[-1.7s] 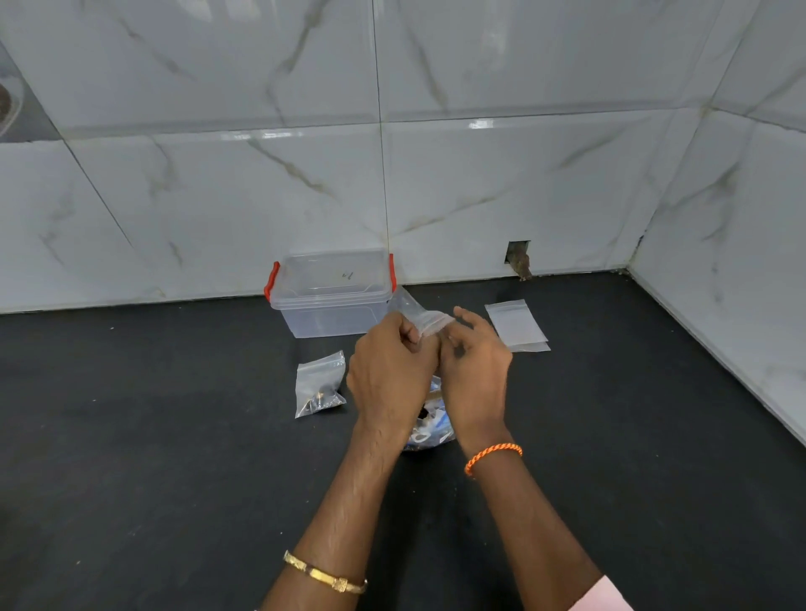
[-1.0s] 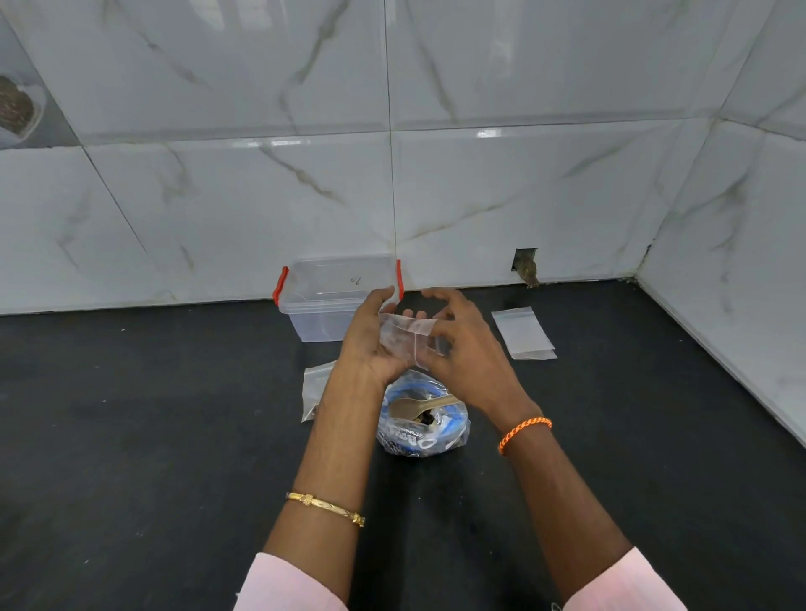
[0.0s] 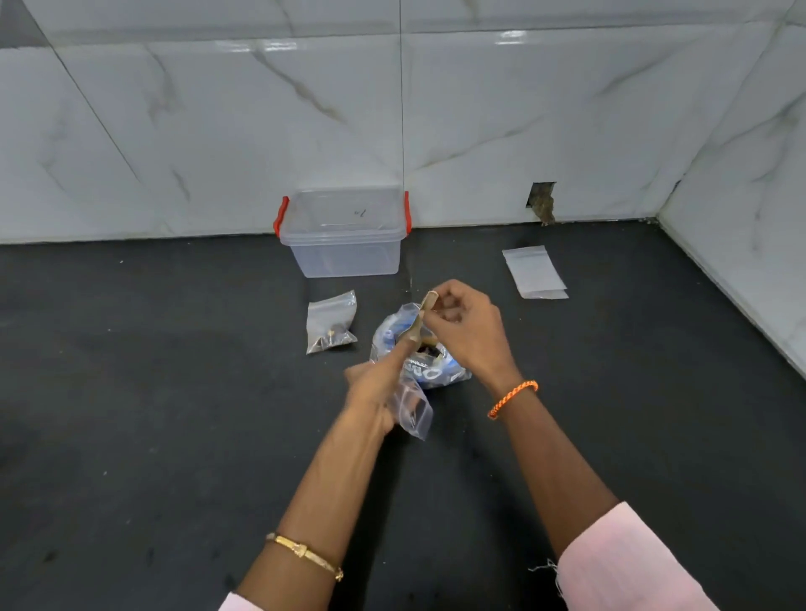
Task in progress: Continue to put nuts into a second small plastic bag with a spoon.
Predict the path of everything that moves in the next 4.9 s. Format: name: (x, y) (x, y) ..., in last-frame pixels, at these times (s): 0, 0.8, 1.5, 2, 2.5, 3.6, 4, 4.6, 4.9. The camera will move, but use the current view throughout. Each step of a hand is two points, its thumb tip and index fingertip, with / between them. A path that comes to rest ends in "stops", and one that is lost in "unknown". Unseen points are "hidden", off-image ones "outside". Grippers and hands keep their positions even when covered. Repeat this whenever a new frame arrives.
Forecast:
small clear zip bag: (408, 406) (441, 399) (389, 385) (401, 268) (409, 277) (394, 274) (356, 307) (426, 388) (429, 373)
wooden spoon: (419, 320) (452, 330) (464, 312) (472, 233) (445, 256) (402, 243) (462, 265) (439, 323) (460, 318)
blue and white plastic bag of nuts: (421, 349) (436, 353) (431, 351) (431, 351) (431, 351) (431, 351) (431, 351) (423, 347) (439, 340)
left hand: (420, 338)/(396, 359) (426, 363)/(430, 360) (372, 351)/(364, 350) (381, 258)/(373, 252) (399, 269)/(388, 274) (390, 258)/(400, 258) (355, 312)/(348, 304) (419, 375)/(423, 365) (424, 356)/(427, 337)
right hand: (426, 313)/(426, 309) (454, 308)/(459, 318) (484, 290)/(484, 292) (500, 208)/(501, 215) (472, 224)/(472, 231) (420, 222)/(415, 228) (487, 239)/(483, 244) (454, 311)/(455, 312) (472, 297)/(475, 312)

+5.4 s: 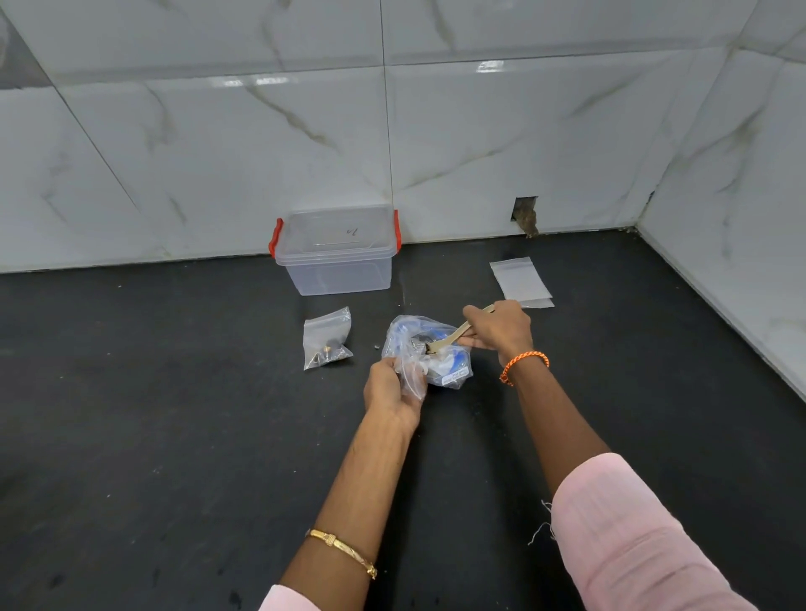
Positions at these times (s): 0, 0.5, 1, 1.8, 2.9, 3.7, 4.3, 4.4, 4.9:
small clear zip bag: (411, 377) (395, 374) (393, 320) (391, 314) (405, 303) (406, 314) (409, 310) (405, 302) (382, 299)
wooden spoon: (455, 335) (454, 319) (452, 270) (428, 285) (414, 259) (451, 290) (436, 267) (433, 258) (416, 274)
left hand: (405, 370)/(408, 357) (386, 350)/(379, 344) (384, 319)/(377, 319) (379, 307)/(363, 302) (393, 295)/(396, 286) (400, 297)/(409, 294) (406, 295)/(422, 289) (402, 312)/(399, 299) (375, 298)/(380, 291)
right hand: (463, 313)/(468, 323) (480, 297)/(481, 302) (484, 241)/(480, 250) (449, 247)/(453, 258) (418, 232)/(428, 238) (409, 302)/(419, 316) (410, 286)/(414, 292) (411, 276)/(421, 276) (373, 317)/(377, 287)

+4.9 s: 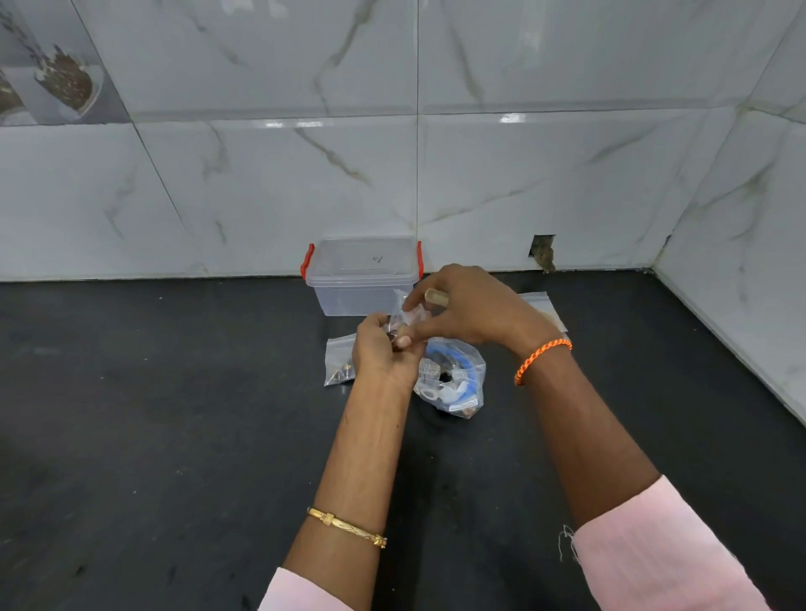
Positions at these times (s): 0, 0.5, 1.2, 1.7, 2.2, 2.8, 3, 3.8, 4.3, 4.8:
small clear zip bag: (405, 320) (380, 317) (414, 428) (438, 434) (448, 444) (457, 445) (459, 441) (453, 424) (441, 411) (402, 375)
wooden spoon: (438, 299) (484, 346) (487, 352) (468, 339) (462, 362) (455, 368) (462, 364) (487, 354) (470, 350) (469, 333)
left hand: (398, 319)/(403, 313) (379, 334)/(375, 313) (412, 381)/(400, 379) (431, 388)/(397, 392) (443, 395)/(399, 390) (448, 399)/(401, 391) (446, 399)/(406, 388) (446, 382)/(429, 372) (436, 377)/(430, 377) (390, 366)/(388, 358)
right hand: (396, 335)/(402, 308) (393, 303)/(397, 310) (474, 379)/(487, 356) (477, 283)/(447, 308) (471, 361)/(462, 360) (464, 361)/(459, 362) (470, 345)/(469, 358) (496, 338)/(492, 352) (499, 330)/(492, 336) (499, 305)/(488, 315)

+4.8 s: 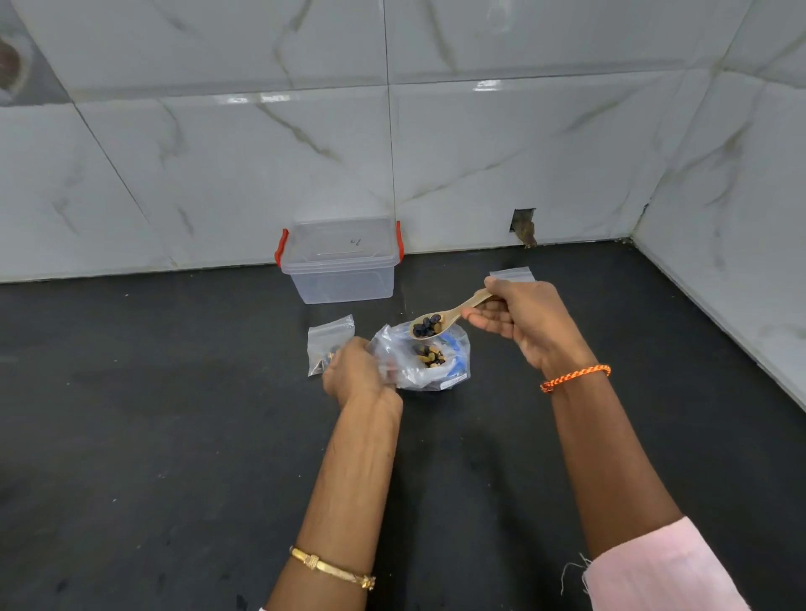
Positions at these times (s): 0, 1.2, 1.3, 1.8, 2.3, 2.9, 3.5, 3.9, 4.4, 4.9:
small clear zip bag: (388, 360) (401, 295) (399, 289) (378, 283) (401, 296) (384, 286) (363, 297) (381, 291) (405, 282) (427, 259)
wooden spoon: (453, 314) (469, 266) (472, 265) (458, 272) (423, 262) (388, 234) (468, 322) (444, 336) stops
left hand: (374, 352)/(372, 345) (391, 286)/(366, 295) (383, 281)/(364, 287) (383, 280)/(337, 252) (371, 286)/(372, 279) (372, 279)/(384, 277) (358, 290)/(366, 284) unknown
right hand: (483, 283)/(472, 294) (504, 228)/(498, 238) (507, 227)/(499, 240) (504, 238)/(491, 253) (439, 229)/(432, 248) (402, 226)/(394, 230) (496, 299)/(490, 312) (457, 293)/(470, 287) (398, 256)/(397, 251) (412, 219)/(412, 216)

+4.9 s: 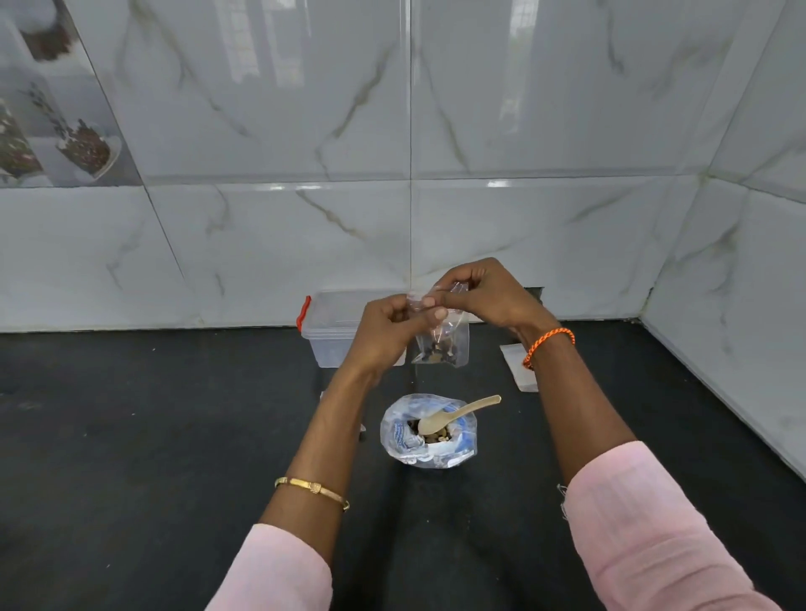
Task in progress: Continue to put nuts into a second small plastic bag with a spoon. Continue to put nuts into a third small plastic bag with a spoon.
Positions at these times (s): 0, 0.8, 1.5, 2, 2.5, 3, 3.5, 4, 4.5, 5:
small clear zip bag: (440, 335) (439, 331) (445, 321) (437, 332) (395, 349) (346, 385) (343, 395) (335, 398) stops
small clear zip bag: (519, 365) (519, 365) (519, 365) (519, 365) (519, 365) (519, 365) (519, 365) (533, 361) (537, 346) (509, 365)
left hand: (441, 311)/(439, 308) (427, 293)/(424, 292) (458, 337)/(456, 336) (433, 293)/(437, 296) (383, 314)/(384, 320) (332, 366)/(330, 377) (327, 374)/(313, 376) (517, 353)/(518, 360) (523, 363)/(511, 348) (493, 346)/(491, 348)
right hand: (426, 299)/(427, 296) (451, 301)/(452, 297) (470, 282)/(456, 283) (457, 299)/(449, 295) (415, 317)/(409, 314) (364, 364)/(355, 367) (360, 369)/(367, 363) (550, 363)/(568, 362) (555, 355)/(557, 355) (521, 369)/(526, 365)

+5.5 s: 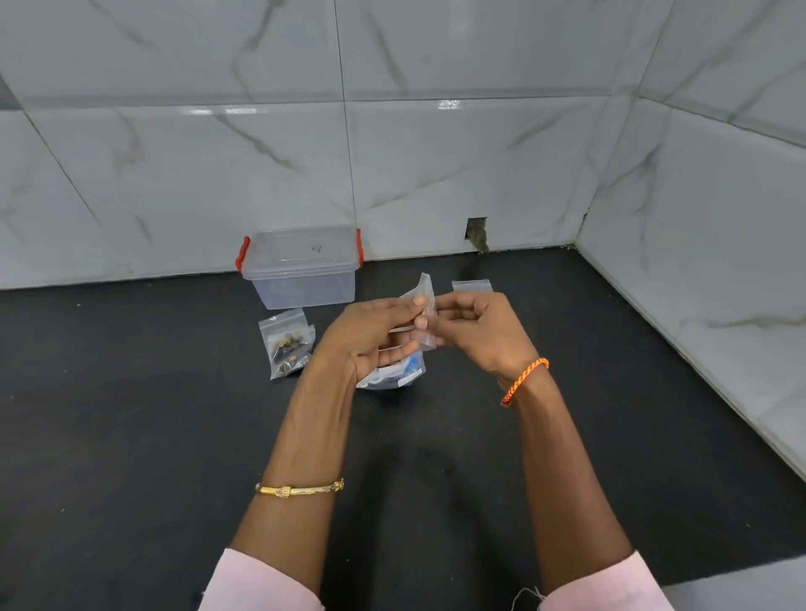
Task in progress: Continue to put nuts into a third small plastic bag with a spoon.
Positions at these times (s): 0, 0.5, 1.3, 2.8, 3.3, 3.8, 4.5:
small clear zip bag: (422, 311) (423, 337) (432, 304) (324, 381) (409, 416) (420, 405) (399, 395)
wooden spoon: hidden hidden hidden (401, 342) (385, 328) (402, 332) (422, 329)
blue and white plastic bag of nuts: (393, 370) (393, 370) (393, 370) (393, 370) (370, 356) (385, 347) (390, 343)
left hand: (428, 305)/(426, 309) (424, 339)/(427, 340) (430, 326)/(431, 333) (337, 345)/(330, 350) (401, 371)/(394, 372) (404, 367)/(394, 368) (389, 361)/(387, 354)
right hand: (418, 319)/(420, 310) (415, 351)/(409, 347) (434, 324)/(449, 319) (413, 325)/(444, 313) (376, 318)/(371, 314) (406, 321)/(406, 326) (430, 320)/(434, 327)

